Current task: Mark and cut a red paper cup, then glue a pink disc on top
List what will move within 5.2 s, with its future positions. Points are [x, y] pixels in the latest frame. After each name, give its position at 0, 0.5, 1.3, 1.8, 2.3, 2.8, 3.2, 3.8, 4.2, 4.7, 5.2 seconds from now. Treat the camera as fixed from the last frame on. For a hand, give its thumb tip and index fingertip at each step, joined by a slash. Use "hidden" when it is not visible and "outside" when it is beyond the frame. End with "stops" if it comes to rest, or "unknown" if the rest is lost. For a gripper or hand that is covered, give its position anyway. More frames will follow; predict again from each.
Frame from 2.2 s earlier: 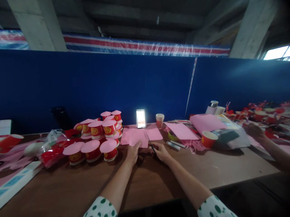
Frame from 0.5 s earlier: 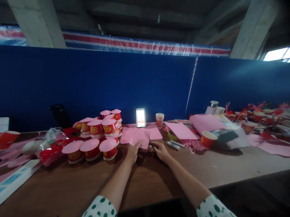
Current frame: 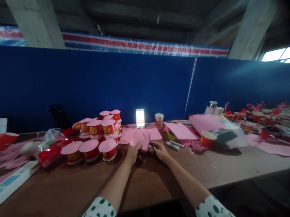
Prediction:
left hand: [142, 141]/[139, 136] [142, 141]/[139, 136] [142, 141]/[138, 136] [141, 141]/[140, 140] [142, 141]/[141, 139] [142, 141]/[141, 139] [141, 141]/[140, 139] [142, 142]/[141, 141] stops
right hand: [149, 146]/[147, 144] [149, 146]/[147, 145] [149, 146]/[147, 144] [149, 147]/[147, 144] [149, 146]/[148, 144] [149, 146]/[147, 144] [150, 144]/[149, 143] [150, 144]/[156, 145] stops

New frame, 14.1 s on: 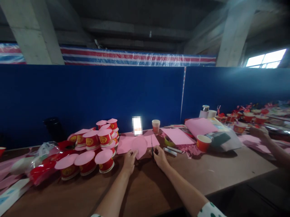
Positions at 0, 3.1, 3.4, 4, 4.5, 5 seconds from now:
right hand: [150, 151]/[154, 153] [150, 151]/[150, 145] [149, 153]/[149, 146] [148, 153]/[148, 148] stops

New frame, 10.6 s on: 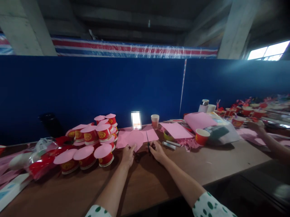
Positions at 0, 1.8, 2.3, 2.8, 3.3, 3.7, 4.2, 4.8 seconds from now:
left hand: [135, 142]/[137, 142] [136, 142]/[138, 143] [140, 144]/[138, 143] stops
right hand: [148, 147]/[151, 146] [145, 148]/[144, 145] stops

